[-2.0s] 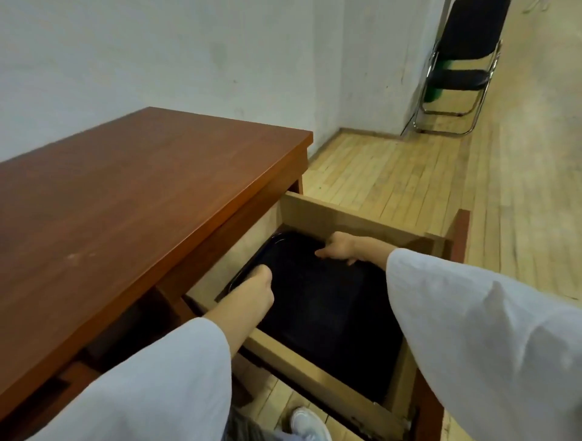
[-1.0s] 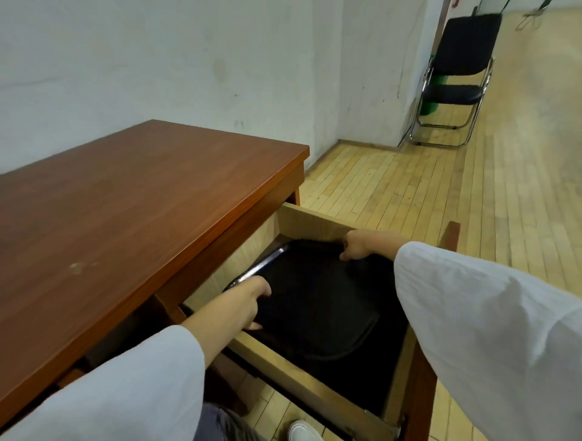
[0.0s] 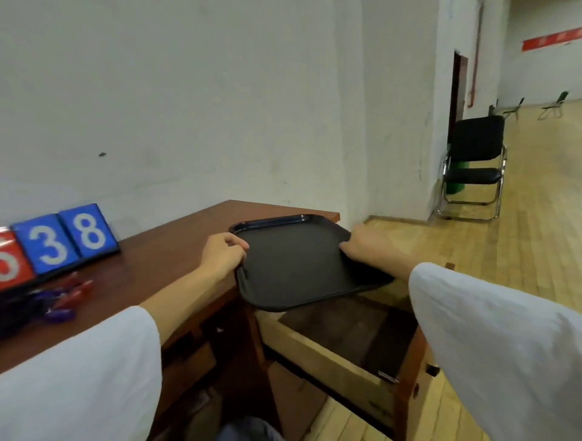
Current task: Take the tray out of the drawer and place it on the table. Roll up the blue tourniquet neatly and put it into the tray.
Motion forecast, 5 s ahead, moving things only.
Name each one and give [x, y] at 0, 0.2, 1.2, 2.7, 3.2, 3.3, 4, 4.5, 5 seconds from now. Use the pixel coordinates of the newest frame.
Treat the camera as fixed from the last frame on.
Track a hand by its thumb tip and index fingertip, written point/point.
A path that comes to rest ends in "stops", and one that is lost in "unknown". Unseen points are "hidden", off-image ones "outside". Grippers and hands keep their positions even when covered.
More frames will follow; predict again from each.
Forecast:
black plastic tray: [300, 261] [242, 269] [143, 298] [156, 280] stops
blue whistle with black lanyard: [59, 315] [59, 315] [59, 315] [16, 292] [45, 254] [39, 253] [96, 220] [54, 253] [36, 251]
left hand: [237, 260]/[250, 250] [179, 273]/[189, 265] [80, 305]/[78, 306] [16, 301]/[2, 277] [2, 303]/[1, 313] outside outside outside [28, 278]/[32, 268]
right hand: [344, 241]/[353, 241] [274, 247]/[295, 235] [155, 268]/[162, 251] [3, 301]/[6, 301] [32, 241]/[18, 255] [23, 239]/[14, 255] [75, 220]/[77, 227] [39, 251]/[41, 244] [24, 248]/[22, 249]

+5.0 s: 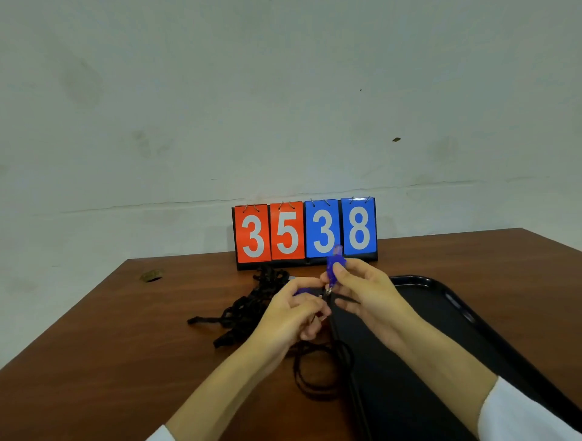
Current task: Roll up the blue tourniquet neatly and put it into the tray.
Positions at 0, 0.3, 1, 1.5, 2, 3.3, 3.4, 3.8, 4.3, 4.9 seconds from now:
blue whistle with black lanyard: [336, 266] [346, 266] [303, 334] [297, 305] [322, 276] [300, 291] [304, 284] [315, 293] [313, 319] [292, 316]
left hand: [323, 301]/[327, 285] [321, 321]/[324, 337] [298, 315]/[307, 318] [294, 302]/[304, 314] [308, 312]/[310, 323] [291, 300]/[300, 310] [302, 309]/[305, 311] [308, 316]/[307, 337] [303, 318]/[302, 323] [292, 299]/[296, 326]
right hand: [331, 264]/[326, 260] [340, 272]/[340, 271] [315, 340]/[309, 325] [309, 319]/[300, 312] [328, 288]/[331, 278] [314, 308]/[310, 295] [320, 298]/[317, 286] [325, 302]/[325, 286] [320, 324]/[315, 308] [308, 328]/[302, 317]

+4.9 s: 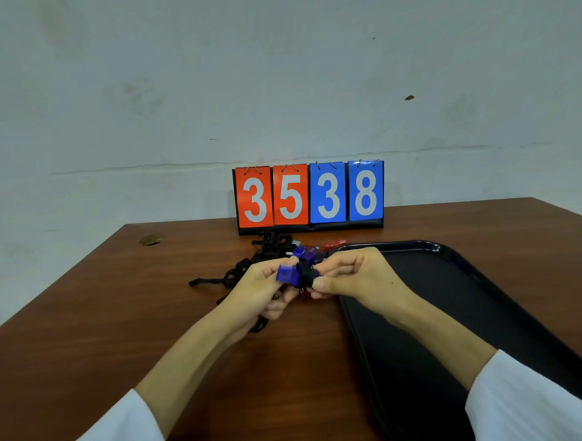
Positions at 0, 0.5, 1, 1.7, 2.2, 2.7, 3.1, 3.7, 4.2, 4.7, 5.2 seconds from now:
blue whistle with black lanyard: [298, 275] [315, 252] [315, 278] [292, 283] [312, 254] [316, 265] [310, 282] [307, 284] [310, 281] [310, 287] [307, 295]
left hand: [299, 256]/[302, 283] [322, 284]/[329, 305] [323, 282]/[311, 290] [300, 258]/[297, 295] [304, 270]/[314, 289] [312, 283]/[315, 285] [304, 274]/[309, 272] [297, 273]/[302, 265] [299, 276]/[306, 266] [305, 282]/[307, 277] [299, 289]/[305, 283]
right hand: [315, 285]/[309, 275] [330, 260]/[329, 250] [319, 283]/[314, 269] [308, 292]/[302, 283] [325, 264]/[326, 252] [325, 272]/[325, 256] [315, 285]/[311, 269] [309, 287]/[306, 272] [311, 283]/[311, 270] [307, 286]/[306, 275] [306, 301]/[309, 302]

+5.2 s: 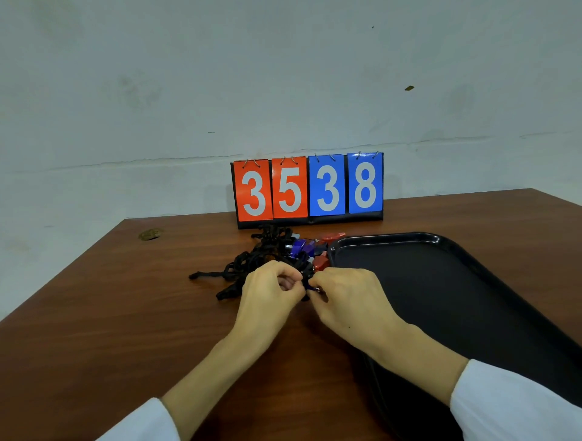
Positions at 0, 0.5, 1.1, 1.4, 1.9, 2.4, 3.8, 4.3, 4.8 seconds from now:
blue whistle with black lanyard: [306, 286] [308, 287] [305, 290] [304, 289] [297, 282] [316, 269] [364, 261] stops
blue whistle with black lanyard: [303, 246] [303, 246] [303, 246] [303, 246] [303, 246] [303, 246] [300, 240] [300, 227] [317, 215]
left hand: [299, 281]/[305, 275] [305, 283]/[313, 261] [299, 277]/[314, 272] [299, 275]/[303, 272] [294, 267]/[301, 266] [295, 264]/[294, 254] [278, 275]/[288, 266] [277, 274]/[290, 274] [280, 265]/[284, 245]
right hand: [306, 292]/[309, 293] [308, 293]/[312, 296] [304, 287]/[303, 282] [305, 285]/[304, 279] [302, 285]/[298, 272] [310, 278]/[311, 252] [282, 244]/[302, 237] [289, 225]/[301, 221] [315, 224]/[317, 207]

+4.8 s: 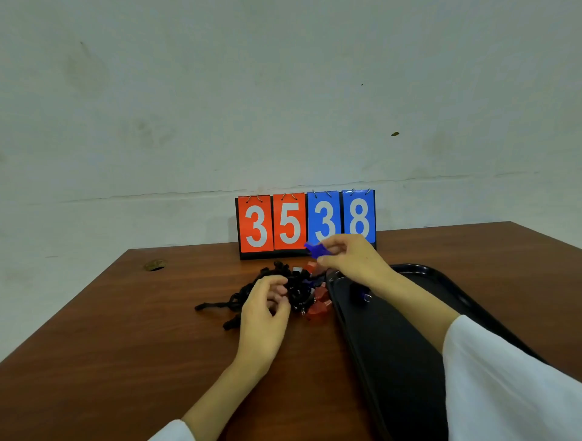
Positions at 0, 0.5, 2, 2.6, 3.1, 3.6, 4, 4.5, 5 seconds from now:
blue whistle with black lanyard: [317, 250] [333, 224] [364, 142] [334, 142] [345, 159] [320, 246] [348, 248] [327, 284] [307, 322]
left hand: [285, 297]/[289, 278] [314, 277]/[311, 283] [339, 251]/[344, 244] [345, 240]/[335, 216] [298, 265]/[309, 289] [328, 272]/[313, 248] [313, 285]/[320, 300] [314, 311]/[313, 317] [306, 301]/[314, 296]
right hand: [316, 258]/[317, 243] [335, 229]/[333, 221] [364, 150]/[357, 144] [338, 148]/[328, 144] [359, 150]/[348, 172] [314, 258]/[319, 245] [334, 255]/[333, 255] [332, 294]/[330, 273] [321, 328]/[314, 319]

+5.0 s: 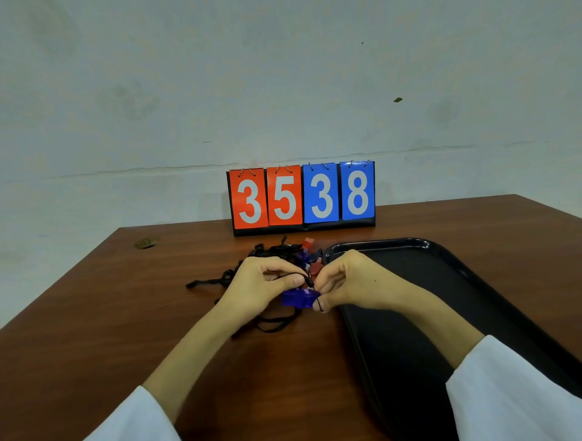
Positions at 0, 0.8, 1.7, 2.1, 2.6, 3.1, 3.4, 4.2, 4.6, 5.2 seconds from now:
blue whistle with black lanyard: [300, 298] [318, 250] [298, 256] [319, 255] [298, 296] [293, 261] [315, 243] [285, 297] [298, 260] [316, 261]
left hand: [300, 277]/[308, 271] [311, 275]/[321, 280] [296, 265]/[306, 287] [308, 272]/[317, 290] [302, 276]/[295, 280] [288, 264]/[298, 280] [305, 271]/[313, 284] [293, 268]/[292, 280] [297, 268]/[307, 285] [303, 282]/[311, 280]
right hand: [315, 304]/[308, 294] [324, 260]/[325, 245] [311, 271]/[310, 258] [327, 262]/[328, 249] [310, 297]/[305, 282] [307, 277]/[305, 264] [323, 254]/[325, 244] [301, 302]/[295, 291] [313, 271]/[311, 258] [321, 268]/[322, 256]

